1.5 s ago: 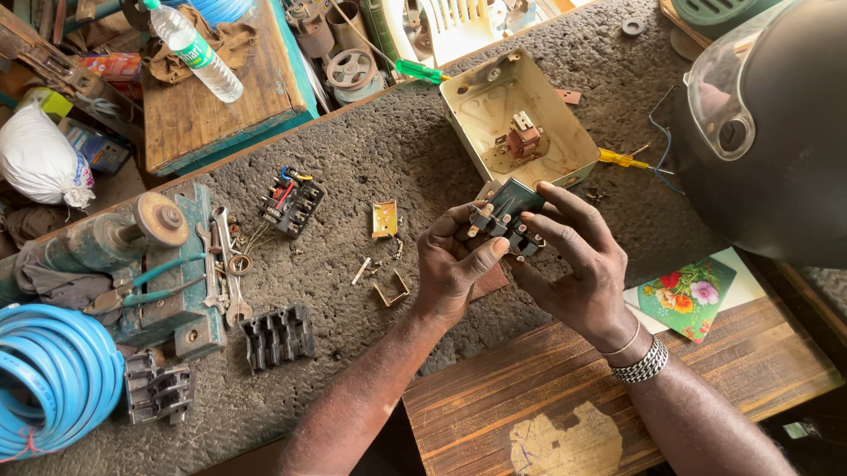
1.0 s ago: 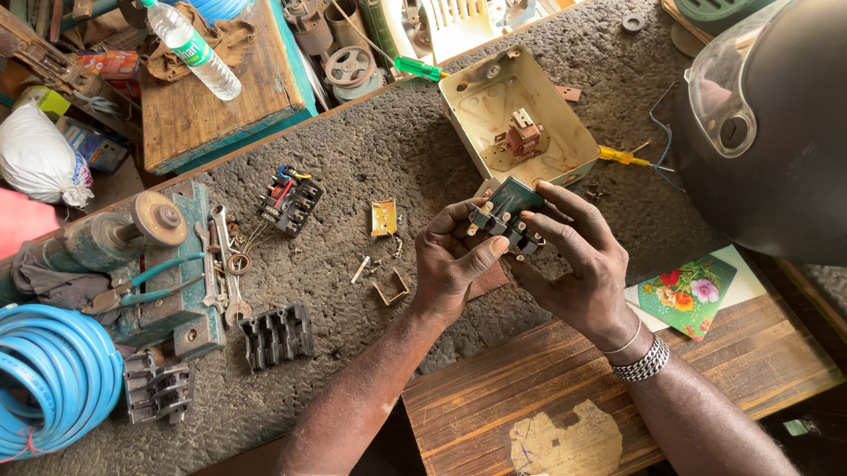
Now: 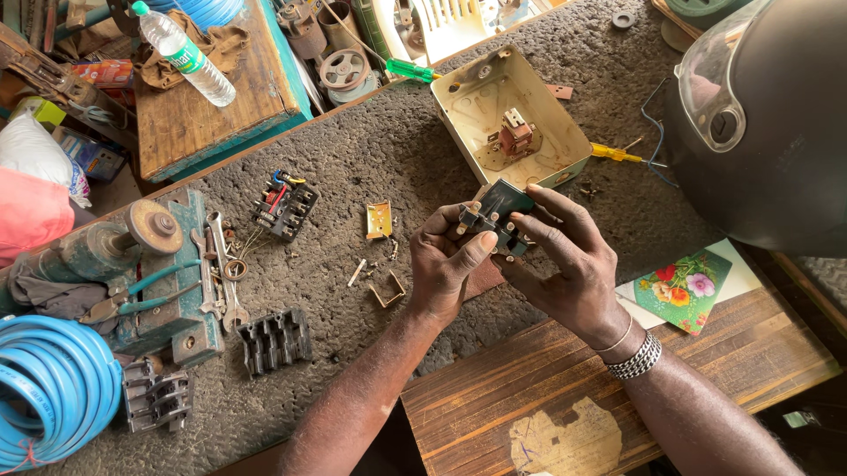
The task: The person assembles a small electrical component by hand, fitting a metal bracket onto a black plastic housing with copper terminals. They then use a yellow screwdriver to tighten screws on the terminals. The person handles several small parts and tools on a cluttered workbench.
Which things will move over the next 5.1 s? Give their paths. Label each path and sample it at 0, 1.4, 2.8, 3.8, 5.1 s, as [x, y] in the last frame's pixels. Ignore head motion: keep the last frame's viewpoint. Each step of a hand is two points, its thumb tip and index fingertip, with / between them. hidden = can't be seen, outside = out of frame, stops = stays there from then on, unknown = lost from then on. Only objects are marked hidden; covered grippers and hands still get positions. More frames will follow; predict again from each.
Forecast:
left hand: [488, 239]/[479, 212] [489, 240]/[479, 212] [471, 225]/[477, 214] [422, 214]/[464, 222] [433, 218]/[467, 223]

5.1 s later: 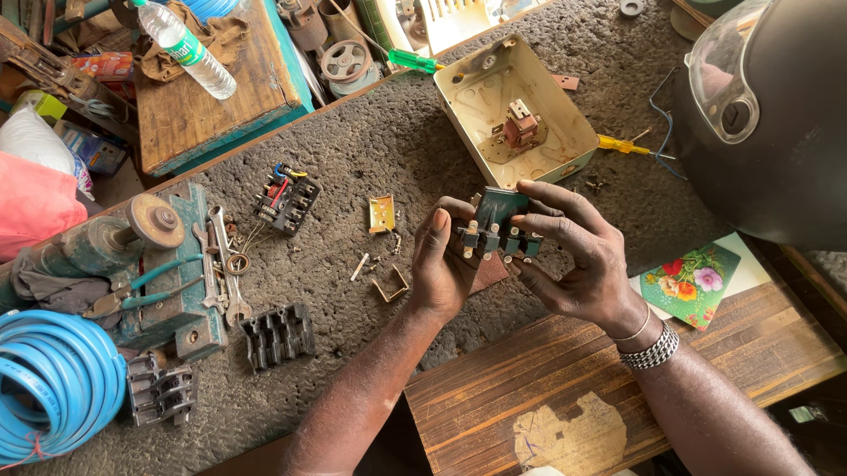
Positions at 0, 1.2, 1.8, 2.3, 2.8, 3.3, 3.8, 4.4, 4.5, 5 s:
black plastic housing with copper terminals: [499, 225] [498, 224] [498, 224] [523, 212] [559, 172] [546, 191] [552, 200] [577, 176] [579, 184] [607, 181]
brass-coloured metal bracket: [475, 202] [475, 202] [475, 203] [476, 215] [481, 211] [480, 210] [477, 204] [472, 192] [472, 191] [520, 222]
left hand: [436, 212]/[471, 217] [454, 226]/[470, 221] [457, 230]/[467, 222] [449, 215]/[463, 215] [451, 215]/[458, 213] [453, 216]/[455, 212] [447, 212]/[450, 179] [449, 208]/[450, 177] [447, 207]/[450, 179] [509, 225]/[516, 204]
right hand: [510, 265]/[516, 221] [509, 265]/[513, 221] [510, 265]/[512, 219] [529, 248]/[536, 203] [610, 183]/[564, 197] [588, 205]/[533, 197] [589, 207]/[533, 202] [556, 224]/[537, 191] [550, 230]/[536, 194] [563, 215]/[564, 178]

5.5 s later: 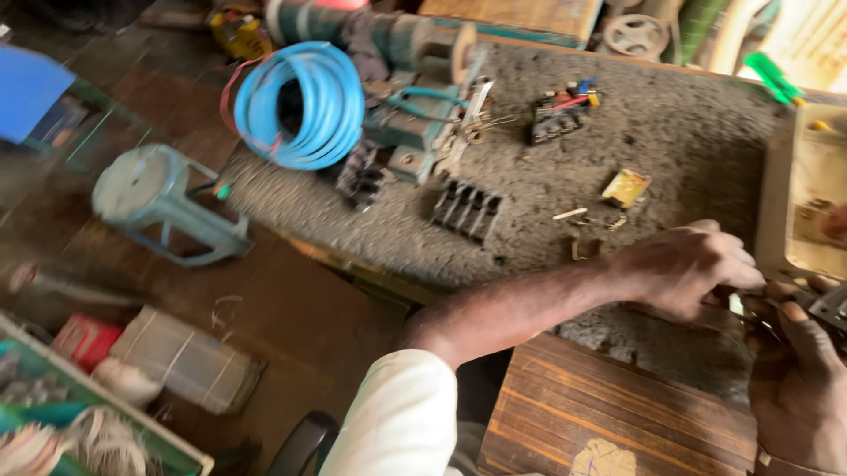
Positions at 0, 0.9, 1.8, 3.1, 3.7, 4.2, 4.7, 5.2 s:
black plastic housing with copper terminals: [831, 307] [790, 301] [797, 289] [806, 294] [826, 292] outside outside [838, 302]
black plastic housing without terminals: [363, 172] [362, 177] [374, 188] [620, 177] [770, 191] [777, 220] [763, 191] [834, 223]
left hand: [756, 349]/[773, 286] [369, 200]/[330, 161] [339, 165]/[350, 165] [571, 219]/[602, 144] [756, 205]/[758, 192] [740, 226]/[755, 217] [712, 180]/[759, 184] [752, 249]/[747, 235]
right hand: [793, 310]/[809, 289] [759, 297]/[748, 295] [746, 282]/[733, 281] outside/[776, 267] outside/[811, 264] outside/[846, 276] outside [802, 324]/outside

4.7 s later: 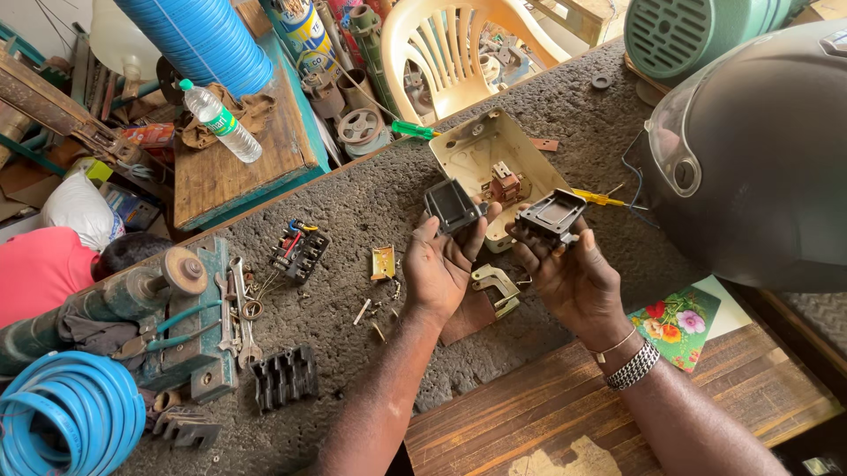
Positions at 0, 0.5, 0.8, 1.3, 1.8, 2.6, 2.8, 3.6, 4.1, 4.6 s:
black plastic housing with copper terminals: [552, 217] [550, 231] [551, 234] [555, 231] [551, 233] [546, 239] [546, 239] [546, 252] stops
black plastic housing without terminals: [451, 206] [486, 206] [489, 228] [496, 233] [500, 239] [489, 241] [488, 241] [483, 253] stops
left hand: [432, 213]/[460, 193] [480, 241]/[476, 232] [506, 278]/[495, 219] [501, 278]/[502, 237] [512, 284]/[499, 232] [513, 288]/[488, 214] [516, 288]/[488, 214] [504, 299]/[484, 225] [514, 302]/[490, 229] [520, 301]/[496, 230]
right hand: [589, 227]/[552, 198] [545, 260]/[565, 205] [538, 270]/[571, 210] [553, 266]/[570, 202] [549, 268]/[561, 203] [533, 279]/[561, 208] [533, 281]/[560, 207] [530, 302]/[567, 221] stops

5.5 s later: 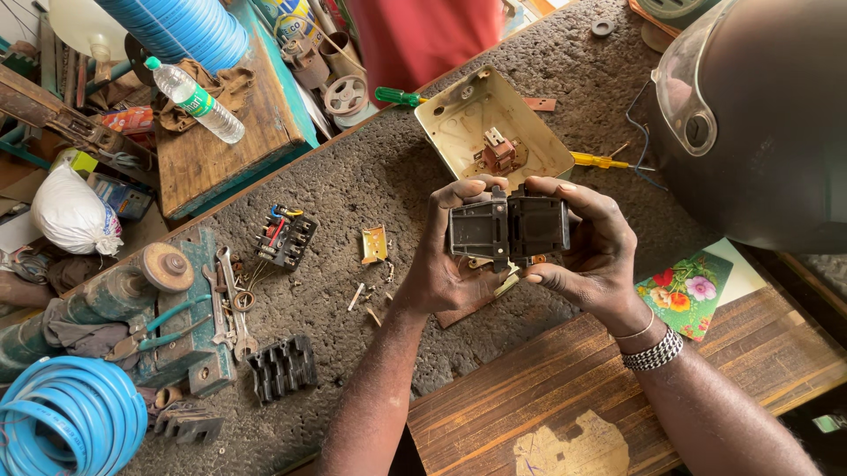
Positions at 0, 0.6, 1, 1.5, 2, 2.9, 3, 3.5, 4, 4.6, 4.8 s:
black plastic housing with copper terminals: [540, 226] [538, 227] [539, 225] [539, 224] [536, 226] [534, 225] [531, 226] [517, 241] [526, 216] [561, 201] [566, 199]
black plastic housing without terminals: [478, 229] [478, 227] [479, 225] [478, 227] [478, 227] [480, 226] [480, 225] [492, 237] [449, 216] [316, 234] [319, 244]
left hand: [515, 279]/[481, 188] [513, 277]/[479, 186] [510, 266]/[474, 190] [510, 268]/[474, 188] [507, 267]/[477, 194] [507, 267]/[482, 192] [503, 265]/[484, 193] [496, 270]/[499, 201] [458, 248]/[457, 190] [324, 279]/[301, 214] [314, 276]/[312, 215]
right hand: [532, 280]/[559, 188] [528, 282]/[558, 192] [527, 279]/[559, 191] [529, 279]/[559, 190] [526, 278]/[555, 192] [525, 277]/[550, 192] [523, 275]/[546, 192] [505, 279]/[509, 230] [525, 257]/[534, 188] [589, 221]/[544, 184] [589, 217]/[552, 174]

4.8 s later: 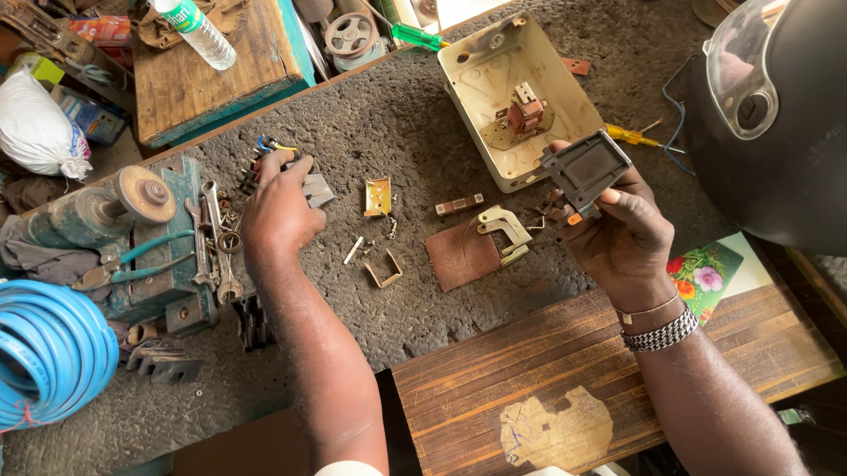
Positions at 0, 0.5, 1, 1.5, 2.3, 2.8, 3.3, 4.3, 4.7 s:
black plastic housing with copper terminals: [586, 172] [600, 148] [599, 151] [584, 165] [524, 207] [479, 170] [267, 111] [506, 238] [504, 220]
brass-coloured metal bracket: [504, 231] [504, 231] [500, 204] [498, 199] [498, 229] [469, 221] [310, 169] hidden hidden
left hand: [305, 224]/[307, 159] [511, 259]/[507, 198] [512, 218]/[507, 180] [504, 188]/[494, 176] [521, 251]/[532, 171] [482, 225]/[496, 147] [286, 148]/[282, 102] [499, 303]/[523, 199] [507, 263]/[517, 195]
right hand: [609, 194]/[574, 144] [615, 180]/[596, 142] [650, 170]/[597, 152] [631, 170]/[582, 157] [537, 252]/[545, 183] [603, 178]/[615, 134] [677, 137]/[681, 126] [581, 231]/[584, 219] [548, 232]/[555, 220]

